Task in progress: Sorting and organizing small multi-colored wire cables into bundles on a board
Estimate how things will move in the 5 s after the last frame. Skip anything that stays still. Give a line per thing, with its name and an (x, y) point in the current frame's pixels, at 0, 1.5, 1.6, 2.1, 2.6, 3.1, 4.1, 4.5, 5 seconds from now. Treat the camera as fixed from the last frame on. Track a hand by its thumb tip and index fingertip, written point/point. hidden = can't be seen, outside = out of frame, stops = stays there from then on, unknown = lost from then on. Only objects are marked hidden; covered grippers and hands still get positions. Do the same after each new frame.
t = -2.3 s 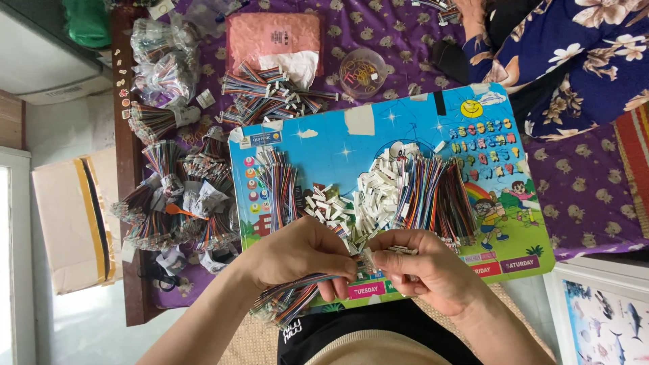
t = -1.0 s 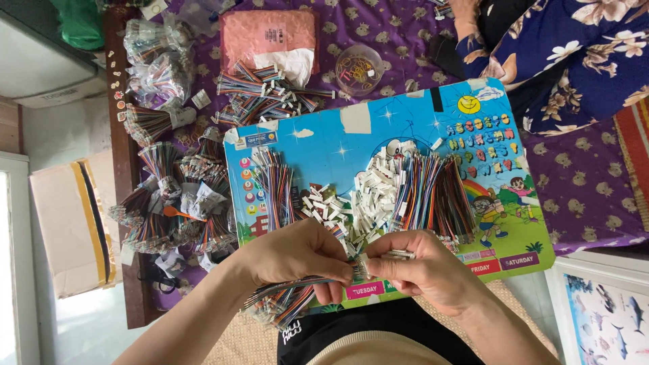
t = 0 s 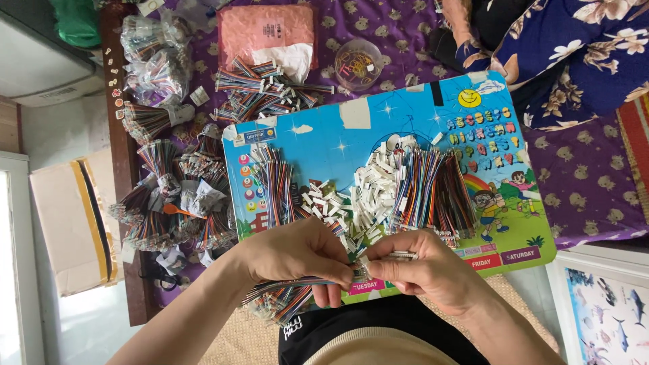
multi-colored wire cable: (304, 282) (308, 283) (307, 283) (319, 279) (321, 283) (321, 287) (300, 265) hidden hidden
handful of white plastic connectors: (403, 255) (403, 257) (403, 258) (406, 254) (406, 253) (403, 261) (375, 239) (366, 232) (342, 245)
left hand: (351, 280)/(346, 293) (353, 266)/(339, 287) (352, 265)/(324, 283) (358, 260)/(348, 280) (358, 256)/(344, 278) (356, 265)/(345, 285) (331, 256)/(326, 272) (284, 220)/(269, 226) (272, 210)/(273, 218)
right hand: (369, 270)/(363, 263) (372, 272)/(367, 264) (372, 271)/(366, 263) (374, 266)/(369, 258) (375, 263)/(373, 261) (367, 268)/(367, 269) (378, 230)/(377, 236) (347, 208)/(341, 222) (320, 228)/(310, 233)

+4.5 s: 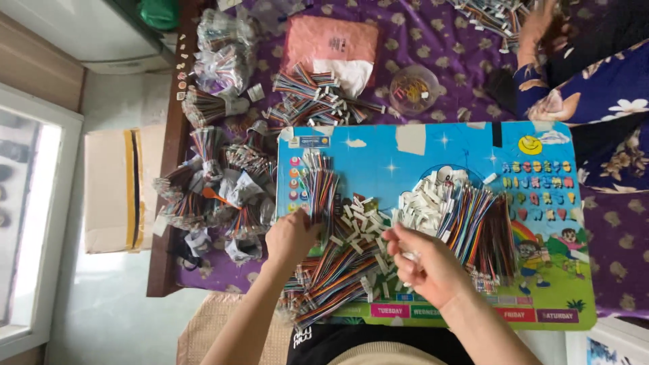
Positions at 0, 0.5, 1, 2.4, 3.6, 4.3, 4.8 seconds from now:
multi-colored wire cable: hidden (319, 198) (346, 192) (383, 304) (374, 299) (365, 300) (353, 296)
handful of white plastic connectors: (410, 255) (382, 263) (394, 272) hidden (416, 247) (410, 255) (423, 258)
left hand: (321, 225)/(305, 228) (315, 213)/(314, 222) (366, 226)/(358, 241) (415, 266)/(410, 283) (400, 272)/(408, 276) (396, 278)/(403, 284) (389, 274)/(392, 286)
right hand: (395, 228)/(385, 240) (363, 241)/(351, 244) (384, 243)/(393, 268) (402, 242)/(387, 236) (420, 231)/(392, 221) (396, 258)/(382, 239) (395, 264)/(382, 257)

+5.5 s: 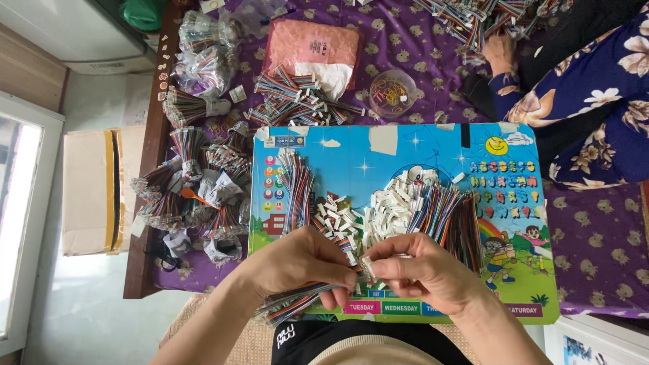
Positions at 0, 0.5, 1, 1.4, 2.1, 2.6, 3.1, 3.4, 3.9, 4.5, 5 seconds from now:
multi-colored wire cable: (309, 290) (307, 292) (306, 288) (312, 293) (314, 296) (321, 282) (309, 284) (309, 284) hidden hidden hidden
multi-colored wire cable: hidden hidden hidden hidden hidden hidden hidden (297, 197) (332, 197) (333, 220) (344, 277)
handful of white plastic connectors: (402, 257) (402, 257) (402, 258) (400, 263) (398, 262) (392, 255) (393, 261) (367, 268) hidden hidden hidden
white plastic connector: (368, 268) (367, 270) (366, 268) (364, 268) (364, 265) (357, 258) hidden hidden hidden hidden hidden
left hand: (356, 283)/(356, 291) (358, 281)/(354, 293) (359, 280)/(354, 288) (363, 276)/(357, 291) (358, 271)/(349, 289) (344, 264)/(335, 281) (298, 224)/(284, 221) (295, 223)/(281, 221) (343, 220)/(336, 230) (332, 206)/(346, 211) (376, 241)/(371, 255)
right hand: (376, 271)/(368, 262) (375, 273)/(367, 262) (368, 271)/(363, 265) (365, 276)/(360, 271) (368, 273)/(365, 274) (359, 262)/(356, 257) (374, 244)/(370, 248) (346, 245)/(342, 250) (324, 248)/(323, 244) (351, 275)/(350, 281) (363, 224)/(361, 242)

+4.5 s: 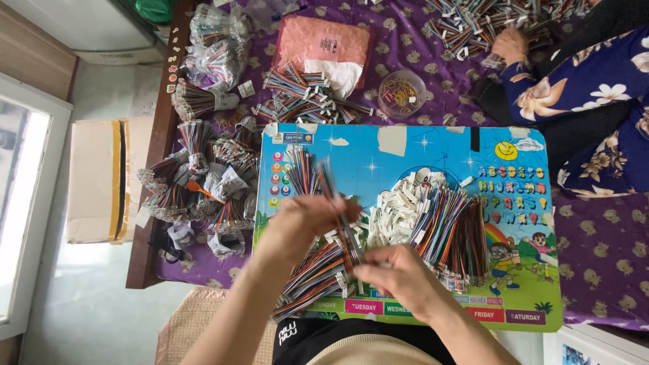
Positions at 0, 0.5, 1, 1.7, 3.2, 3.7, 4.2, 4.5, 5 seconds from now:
multi-colored wire cable: (340, 218) (350, 276) (348, 282) (331, 277) (331, 283) (329, 291) (322, 285) (321, 284) (317, 278)
handful of white plastic connectors: hidden hidden hidden (396, 259) (401, 279) (407, 282) (410, 273) (411, 267) (413, 256)
white plastic connector: hidden hidden hidden hidden (372, 249) (380, 263) stops
left hand: (340, 205)/(353, 209) (384, 242)/(378, 255) (389, 247)/(372, 269) (361, 243)/(368, 247) (366, 261)/(372, 266) (375, 273)/(376, 281) (368, 274)/(367, 283) stops
right hand: (355, 274)/(355, 280) (370, 223)/(368, 242) (368, 220)/(364, 235) (383, 248)/(371, 233) (377, 266)/(362, 246) (380, 259)/(367, 239) (391, 265)/(381, 253) (389, 267)/(378, 258) (385, 267)/(377, 260)

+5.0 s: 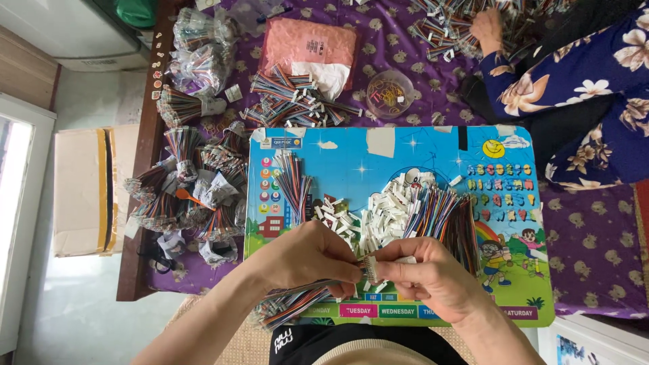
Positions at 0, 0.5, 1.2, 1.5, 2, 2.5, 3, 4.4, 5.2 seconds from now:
multi-colored wire cable: (309, 287) (312, 292) (314, 295) (316, 291) (309, 286) (303, 300) (304, 291) hidden hidden
handful of white plastic connectors: (406, 261) (400, 264) (397, 266) hidden hidden hidden hidden hidden (390, 259)
white plastic connector: (372, 269) (369, 272) (365, 259) (362, 261) (356, 258) (347, 265) hidden hidden hidden
left hand: (362, 277)/(359, 286) (361, 277)/(359, 290) (348, 265)/(341, 288) (352, 265)/(346, 287) (344, 263)/(327, 275) (335, 267)/(328, 290) (311, 225)/(299, 222) (356, 245)/(364, 237) (358, 247)/(363, 256)
right hand: (377, 272)/(370, 265) (373, 276)/(366, 268) (363, 268)/(357, 258) (364, 270)/(360, 259) (358, 265)/(355, 254) (349, 271)/(347, 262) (364, 239)/(357, 245) (357, 260)/(362, 270) (358, 264)/(355, 270)

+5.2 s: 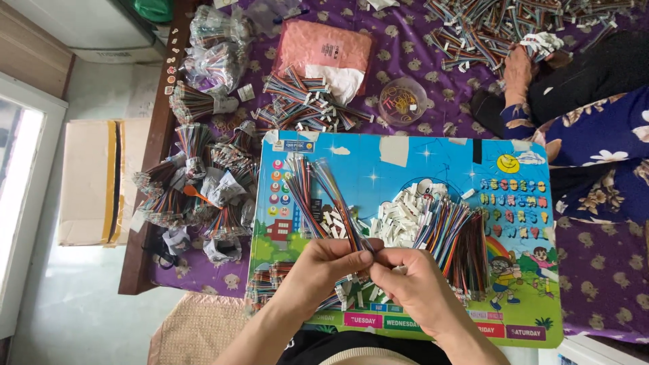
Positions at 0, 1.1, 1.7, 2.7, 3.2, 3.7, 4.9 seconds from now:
multi-colored wire cable: (344, 213) (339, 242) (344, 253) (351, 311) (348, 313) (347, 315) (327, 312)
handful of white plastic connectors: (400, 270) (400, 288) (403, 306) hidden hidden hidden hidden
left hand: (369, 257)/(374, 266) (333, 216)/(311, 235) (330, 208)/(346, 204) (382, 275)/(380, 286) (379, 275)/(371, 288) (382, 268)/(384, 282) (369, 284)/(371, 302)
right hand: (367, 273)/(363, 278) (367, 290)/(381, 309) (367, 308)/(374, 329) (384, 249)/(377, 257) (385, 250)/(389, 274) (372, 252)/(367, 259) (375, 292)/(362, 277)

